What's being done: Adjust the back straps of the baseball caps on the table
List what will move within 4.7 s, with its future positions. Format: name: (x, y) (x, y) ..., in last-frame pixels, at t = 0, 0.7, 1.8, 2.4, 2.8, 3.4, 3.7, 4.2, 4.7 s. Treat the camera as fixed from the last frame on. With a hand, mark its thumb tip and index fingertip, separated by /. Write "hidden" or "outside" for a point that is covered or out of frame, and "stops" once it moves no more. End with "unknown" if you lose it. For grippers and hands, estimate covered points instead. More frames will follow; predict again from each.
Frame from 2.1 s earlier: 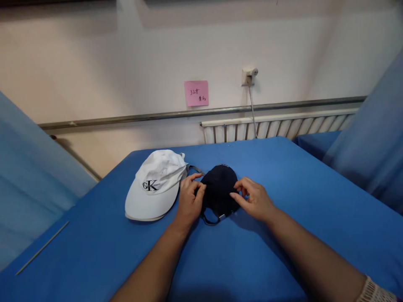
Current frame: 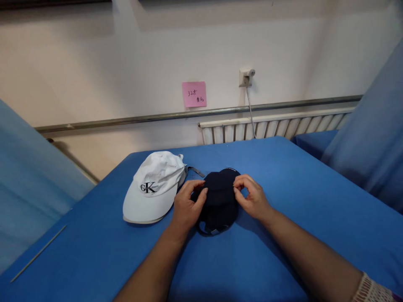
navy baseball cap: (220, 199) (221, 202) (227, 218) (231, 220) (233, 221) (235, 224) (235, 225) stops
left hand: (205, 190)/(205, 184) (204, 191)/(206, 186) (205, 188)/(209, 183) (210, 189)/(214, 184) (211, 190)/(215, 185) (216, 189)/(219, 184) (216, 189)/(219, 184) (218, 191)/(221, 186) (213, 190)/(218, 185)
right hand: (237, 190)/(235, 189) (226, 224)/(219, 224) (227, 191)/(227, 190) (224, 186)/(227, 192) (224, 190)/(227, 194) (223, 191)/(221, 191) (223, 194)/(222, 196) (224, 197)/(223, 197) (235, 186)/(231, 183)

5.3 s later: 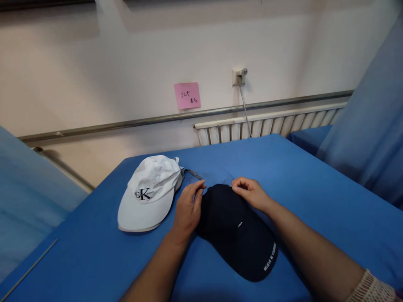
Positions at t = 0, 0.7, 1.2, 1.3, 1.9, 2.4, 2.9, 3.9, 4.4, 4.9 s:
navy baseball cap: (237, 230) (234, 221) (234, 216) (235, 216) (234, 219) (233, 207) (234, 207) (233, 208) (232, 206) (233, 205)
left hand: (202, 191)/(206, 184) (195, 188)/(196, 189) (201, 199)/(202, 198) (199, 197)/(200, 196) (204, 192)/(205, 193) (201, 189)/(202, 189) (209, 196)/(210, 198) (211, 196)/(212, 197) (207, 192)/(206, 196) (225, 202)/(227, 204)
right hand: (233, 188)/(234, 191) (236, 183)/(239, 188) (239, 180)/(240, 185) (239, 180)/(240, 185) (236, 182)/(236, 185) (245, 176)/(244, 180) (244, 177)/(244, 180) (244, 176)/(243, 180) (245, 175)/(244, 178) (246, 174)/(244, 177)

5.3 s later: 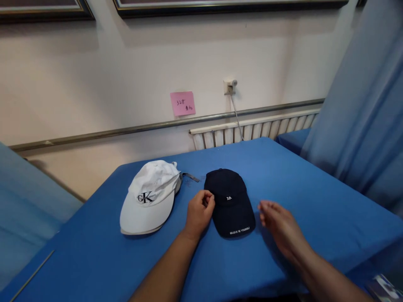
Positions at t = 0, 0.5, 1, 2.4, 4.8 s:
navy baseball cap: (229, 201) (228, 194) (243, 161) (263, 145) (263, 145)
white CK baseball cap: (150, 196) (150, 196) (150, 196) (150, 196) (218, 178)
left hand: (213, 197)/(213, 199) (213, 199)/(213, 201) (213, 200)/(212, 203) (213, 197)/(212, 200) (226, 202)/(230, 192)
right hand: (260, 203)/(259, 203) (247, 208)/(252, 211) (264, 173)/(268, 172) (269, 159)/(271, 158) (233, 177)/(232, 177)

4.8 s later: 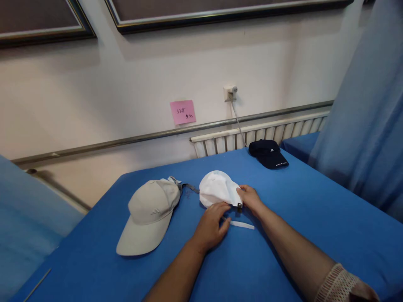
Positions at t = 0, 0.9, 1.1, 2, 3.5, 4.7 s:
white CK baseball cap: (220, 190) (217, 192) (217, 192) (208, 192) (207, 195) (206, 195)
left hand: (227, 220)/(232, 209) (227, 227)/(233, 220) (224, 227)/(225, 227) (215, 218)/(217, 220) (214, 215)/(218, 215) (212, 217)/(215, 218)
right hand: (236, 189)/(235, 189) (236, 218)/(236, 211) (236, 220)/(235, 212) (225, 202)/(228, 206) (223, 214)/(219, 211) (222, 217)/(217, 214)

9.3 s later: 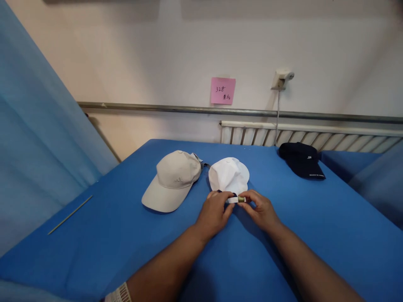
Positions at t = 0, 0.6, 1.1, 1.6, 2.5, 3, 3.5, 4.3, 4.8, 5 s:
left hand: (233, 204)/(236, 198) (230, 198)/(229, 201) (230, 199)/(229, 202) (232, 200)/(230, 203) (232, 194)/(226, 190) (232, 198)/(229, 192) (232, 199)/(234, 197) (232, 198)/(230, 198) stops
right hand: (241, 203)/(238, 199) (242, 202)/(241, 198) (238, 205)/(236, 197) (237, 204)/(235, 198) (240, 196)/(242, 194) (238, 197)/(239, 198) (240, 195)/(242, 200) (240, 199)/(240, 198) (235, 198)/(236, 197) (236, 198)/(236, 198)

